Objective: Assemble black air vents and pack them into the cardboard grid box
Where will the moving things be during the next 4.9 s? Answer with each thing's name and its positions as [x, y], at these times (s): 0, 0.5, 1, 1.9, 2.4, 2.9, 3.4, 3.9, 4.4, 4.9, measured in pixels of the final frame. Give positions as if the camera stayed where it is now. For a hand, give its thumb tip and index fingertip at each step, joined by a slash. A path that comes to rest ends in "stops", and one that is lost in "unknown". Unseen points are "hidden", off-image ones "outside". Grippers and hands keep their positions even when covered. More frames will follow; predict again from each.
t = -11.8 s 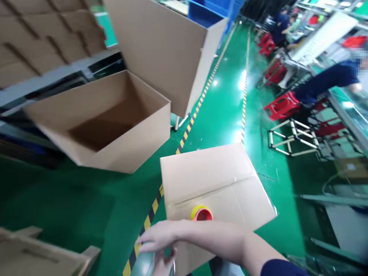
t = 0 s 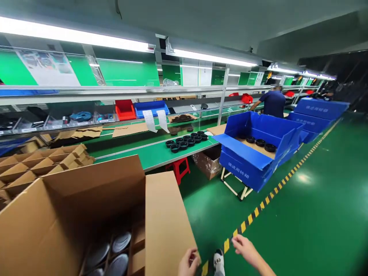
round black air vent: hidden [190, 128] [190, 128] [186, 128] [176, 128] [180, 124] [184, 121] [178, 128] [169, 141] [167, 142]

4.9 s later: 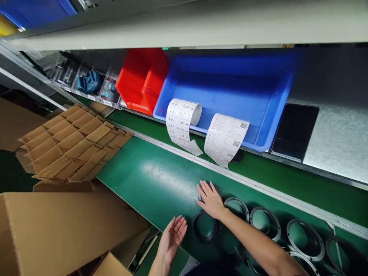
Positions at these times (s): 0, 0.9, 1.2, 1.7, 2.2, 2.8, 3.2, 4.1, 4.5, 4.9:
round black air vent: [206, 192] [213, 199] [213, 199] [213, 199] [213, 199] [213, 199] [213, 199] [195, 215] outside outside
round black air vent: [237, 156] [218, 216] [204, 230] [208, 248] [205, 252] [203, 252] [196, 222] [180, 246] outside outside
left hand: [177, 220]/[180, 219] [224, 248]/[215, 210] [184, 253]/[209, 232] outside/[213, 256] outside/[209, 250] [191, 252]/[207, 255] [175, 233]/[187, 233] outside/[158, 258] outside outside
right hand: [200, 202]/[199, 189] [231, 239]/[225, 235] outside/[217, 270] outside/[213, 269] outside/[216, 274] outside/[197, 238] [189, 244]/[188, 214] [195, 220]/[190, 197] outside outside

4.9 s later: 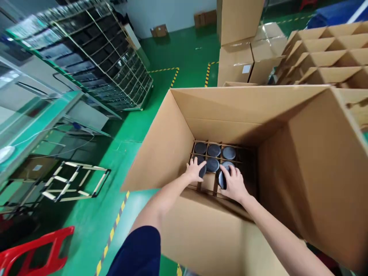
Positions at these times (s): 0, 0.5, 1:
round black air vent: [225, 176] [209, 182] [209, 179]
round black air vent: [200, 166] [197, 180] [196, 176]
left hand: [203, 184]/[206, 164] [197, 193]/[205, 178] [198, 190]/[202, 177]
right hand: [223, 192]/[223, 168] [208, 193]/[205, 175] [207, 187]/[207, 176]

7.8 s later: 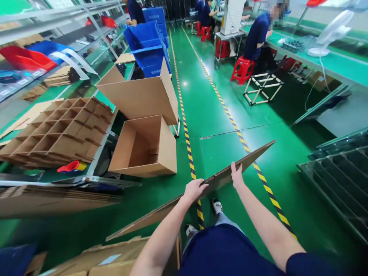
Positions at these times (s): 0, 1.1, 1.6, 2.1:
foldable cardboard carton: [198, 192] [191, 194] [205, 169] [206, 170]
left hand: [205, 185]/[204, 187] [156, 194]/[149, 202] [159, 165]/[157, 170] [198, 174]/[191, 166]
right hand: [233, 164]/[241, 163] [241, 166]/[243, 166] [248, 160]/[243, 151] [219, 179]/[216, 167]

